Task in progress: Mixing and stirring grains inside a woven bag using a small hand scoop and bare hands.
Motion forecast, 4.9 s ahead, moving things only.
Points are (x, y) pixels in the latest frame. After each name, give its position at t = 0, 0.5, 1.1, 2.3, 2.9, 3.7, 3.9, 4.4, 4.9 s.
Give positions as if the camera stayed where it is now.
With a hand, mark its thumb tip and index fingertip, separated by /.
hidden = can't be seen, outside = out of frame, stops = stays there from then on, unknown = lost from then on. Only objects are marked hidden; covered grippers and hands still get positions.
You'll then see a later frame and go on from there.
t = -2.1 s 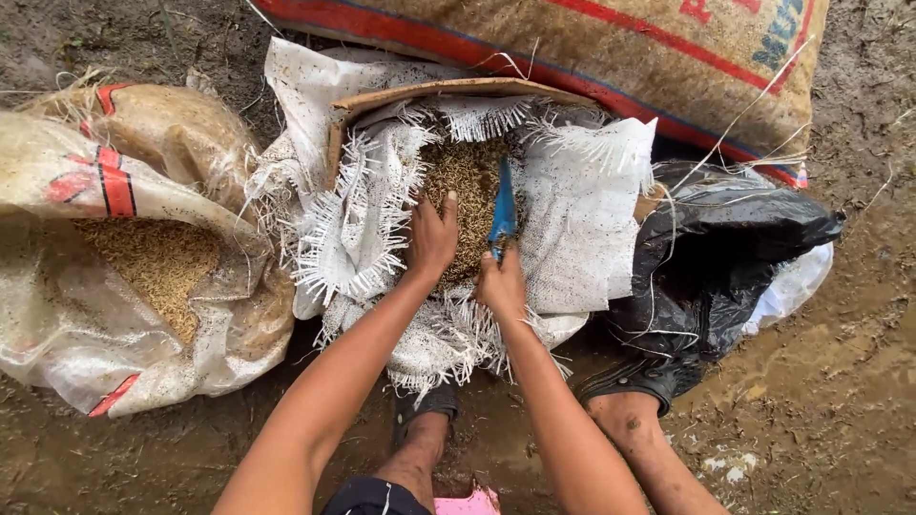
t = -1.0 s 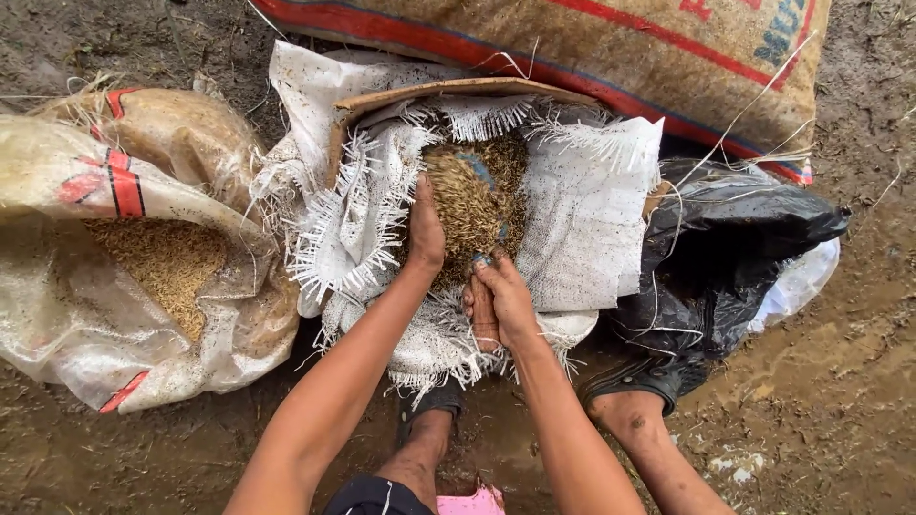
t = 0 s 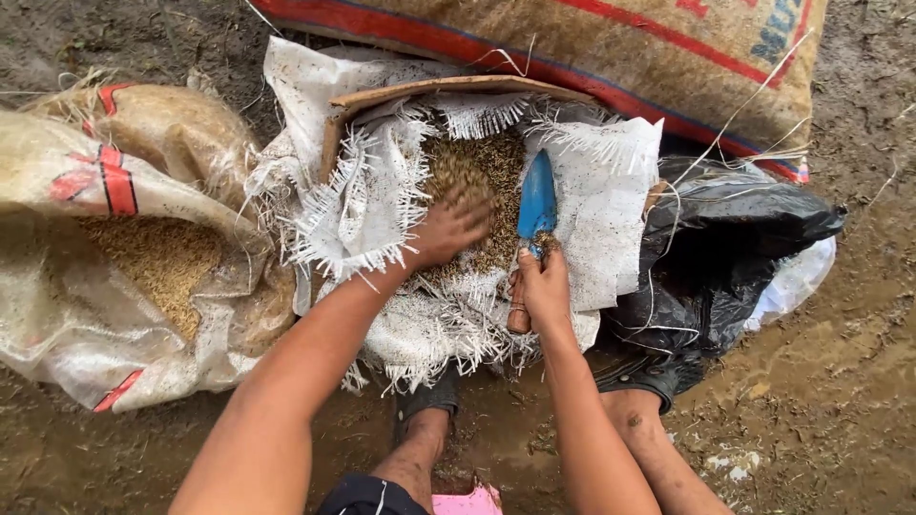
blue hand trowel: (535, 217) (532, 220) (530, 217) (533, 213) (486, 222) (475, 249) (479, 220) (505, 184) (486, 229)
grain and soil mixture: (474, 183) (470, 180) (464, 186) (477, 169) (475, 176) (474, 189) (472, 189) (461, 198) (471, 194)
left hand: (479, 232)/(498, 223) (463, 246)/(500, 233) (469, 251)/(459, 244) (480, 181)/(474, 195) (456, 182)/(446, 189) (421, 175)/(430, 170) (420, 171)/(426, 171) (449, 133)/(444, 146) (445, 147)/(443, 147)
right hand: (530, 252)/(532, 250) (524, 250)/(527, 254) (523, 249)/(527, 258) (518, 250)/(523, 256) (459, 246)/(453, 248) (471, 256)/(466, 249) (467, 264)/(463, 262) (496, 212)/(495, 211) (485, 230)/(481, 224)

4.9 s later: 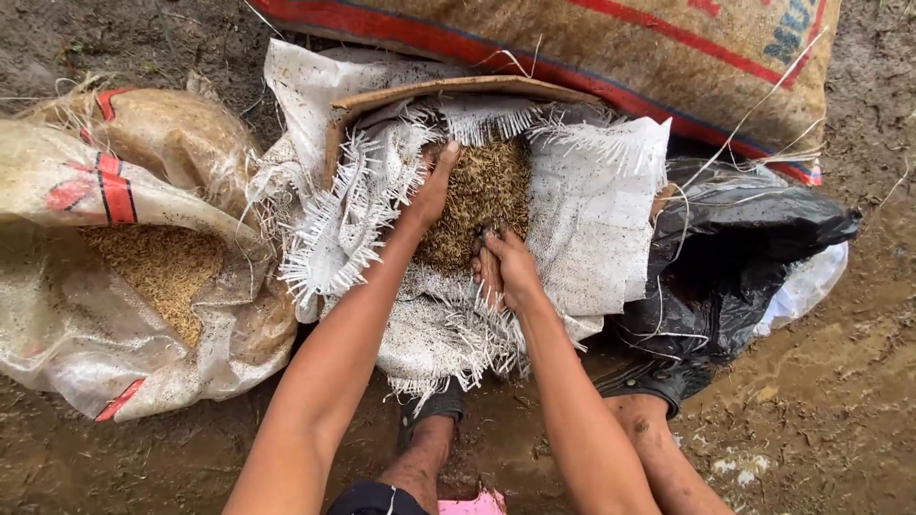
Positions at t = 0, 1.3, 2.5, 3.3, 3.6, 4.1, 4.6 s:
blue hand trowel: (492, 235) (495, 225) (472, 213) (617, 178) (829, 218) (738, 307) (716, 296)
grain and soil mixture: (477, 197) (473, 197) (482, 191) (443, 193) stops
black plastic bag: (731, 257) (731, 257) (731, 257) (731, 257) (731, 257) (688, 252) (667, 241)
left hand: (451, 152)/(448, 151) (446, 175)/(447, 193) (414, 167)/(423, 180) (580, 204)/(577, 159) (686, 248)/(686, 230) (647, 288)/(635, 287) (615, 277)/(603, 279)
right hand: (491, 236)/(487, 229) (482, 253)/(479, 257) (472, 264)/(485, 237) (606, 257)/(602, 248) (823, 282)/(810, 304) (764, 339)/(756, 329) (738, 330)/(736, 322)

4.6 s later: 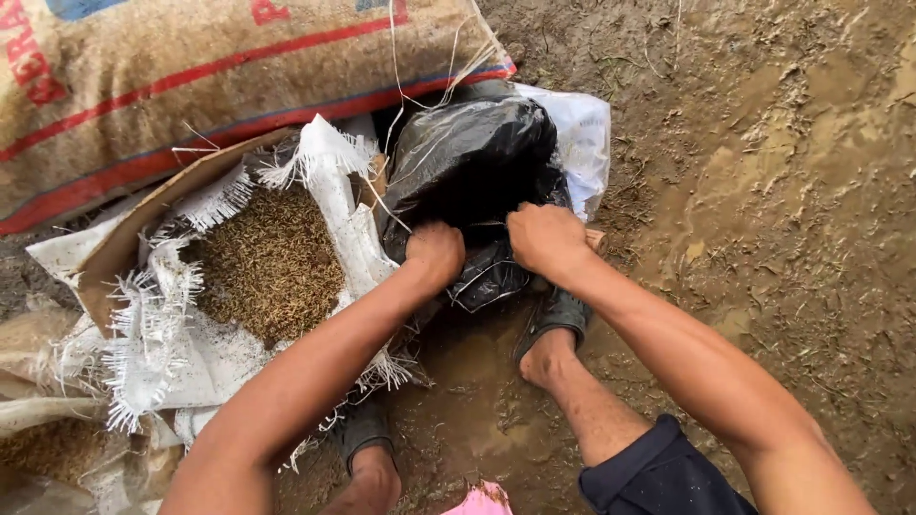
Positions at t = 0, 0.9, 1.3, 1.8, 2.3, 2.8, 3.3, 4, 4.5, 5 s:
blue hand trowel: (494, 225) (494, 216) (494, 213) (482, 213) (508, 215) (461, 218) (285, 289) (262, 305) (279, 279) (242, 263)
black plastic bag: (472, 189) (464, 190) (457, 192) (451, 195) (446, 189) (373, 229) (349, 231) stops
left hand: (451, 247)/(447, 253) (442, 197)/(432, 194) (453, 197)/(442, 201) (459, 156)/(456, 183) (433, 113)/(447, 115) (319, 140)/(361, 150) (153, 305)/(181, 297) (77, 312)/(101, 291) (87, 304)/(104, 286) (91, 296)/(103, 281)
right hand: (526, 243)/(529, 234) (527, 198)/(526, 196) (504, 217)/(517, 221) (498, 215)/(497, 227) (526, 220)/(530, 237) (482, 221)/(484, 234) (305, 294)/(312, 305) (276, 318)/(288, 332) (286, 319)/(318, 320) (259, 291)/(275, 272)

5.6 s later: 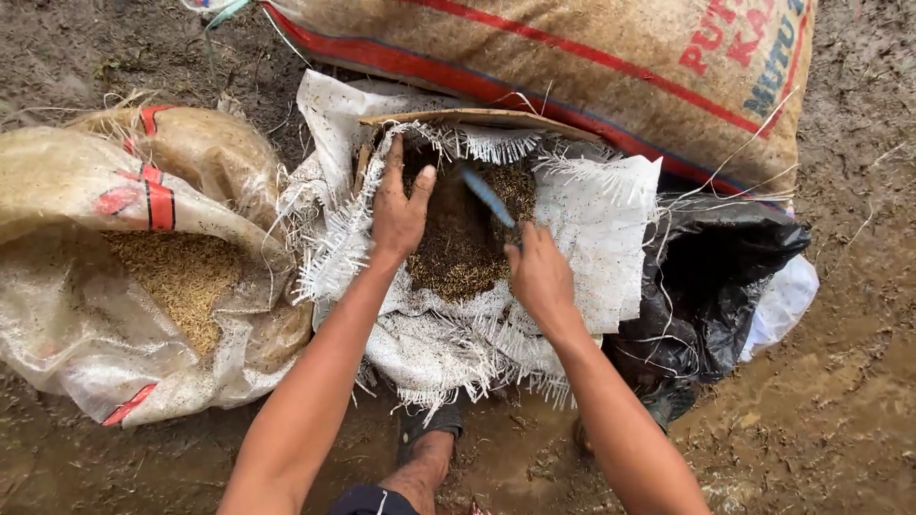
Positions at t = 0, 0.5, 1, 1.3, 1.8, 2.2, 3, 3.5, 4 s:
blue hand trowel: (497, 207) (543, 197) (523, 199) (515, 207) (481, 189) (555, 196) (521, 241) (514, 240) (507, 253)
grain and soil mixture: (465, 229) (475, 233) (462, 221) (461, 217) (459, 219) (470, 219) (478, 209) (478, 214) (478, 206)
left hand: (428, 164)/(397, 135) (451, 178)/(443, 179) (431, 99)/(430, 108) (434, 100)/(423, 105) (429, 112)/(440, 128) (435, 108)/(434, 114) (462, 200)/(423, 186) (454, 206)/(447, 195) (479, 208)/(436, 183)
right hand: (510, 244)/(516, 234) (545, 229)/(561, 216) (527, 227)/(542, 213) (524, 246)/(537, 226) (495, 231)/(506, 210) (555, 228)/(567, 224) (503, 278)/(515, 273) (506, 267)/(504, 269) (492, 281)/(487, 281)

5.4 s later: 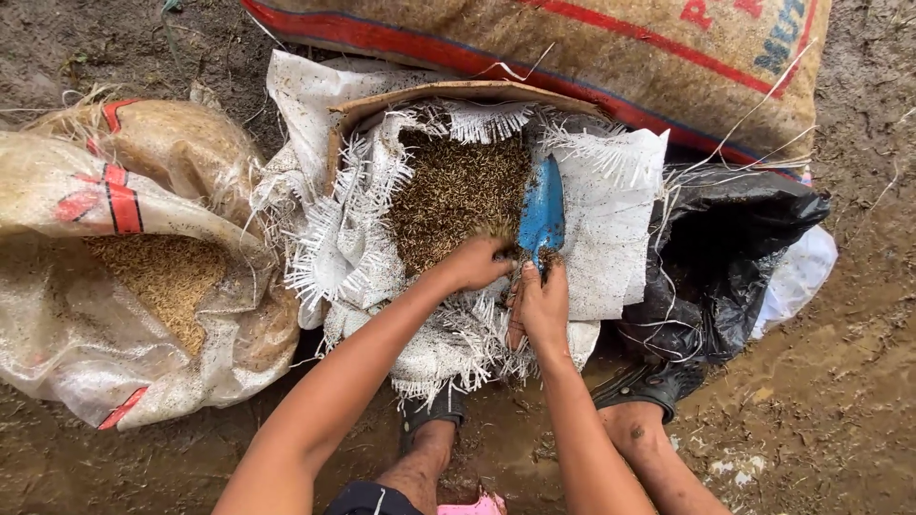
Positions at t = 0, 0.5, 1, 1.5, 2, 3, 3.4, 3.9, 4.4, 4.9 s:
blue hand trowel: (541, 226) (538, 224) (489, 224) (486, 209) (516, 200) (501, 210) (494, 213) (507, 224) (515, 217) (495, 224)
left hand: (517, 266)/(509, 249) (469, 228)/(468, 214) (471, 185)/(425, 162) (414, 173)/(418, 170) (446, 146)/(427, 157) (449, 171)/(426, 178) (422, 151)/(412, 154) (446, 195)/(421, 188) (408, 188)/(430, 204) (452, 193)/(429, 173)
right hand: (537, 265)/(535, 276) (527, 265)/(526, 270) (476, 243)/(483, 239) (472, 262)/(488, 246) (500, 232)/(513, 224) (488, 243)/(501, 235) (489, 258)/(487, 249) (490, 250)/(502, 245) (499, 265)/(514, 248) (484, 251)/(491, 243)

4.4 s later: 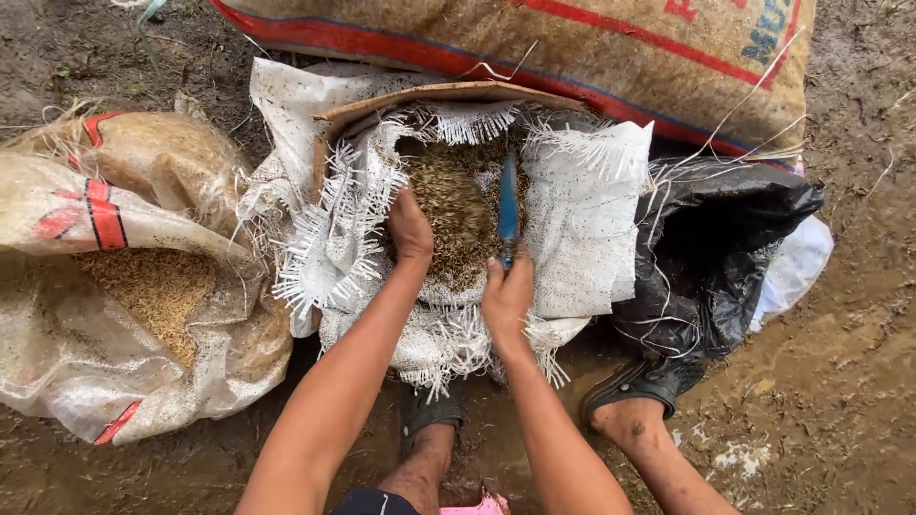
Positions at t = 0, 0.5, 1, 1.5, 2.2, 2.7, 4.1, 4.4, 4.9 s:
blue hand trowel: (508, 217) (489, 225) (492, 237) (509, 207) (487, 207) (499, 205) (498, 231) (478, 255) (475, 219)
left hand: (400, 192)/(423, 207) (442, 196)/(419, 176) (392, 202)/(397, 180) (412, 188)/(417, 188) (454, 146)/(432, 150) (459, 146)/(449, 164) (451, 170)/(455, 156) (408, 177)/(418, 166) (398, 175)/(408, 166)
right hand: (494, 266)/(508, 249) (478, 252)/(486, 244) (479, 262)/(475, 256) (497, 257)/(504, 243) (491, 258)/(499, 244) (495, 251)/(505, 234) (483, 256)/(494, 249) (477, 272)/(476, 257) (470, 277)/(476, 251)

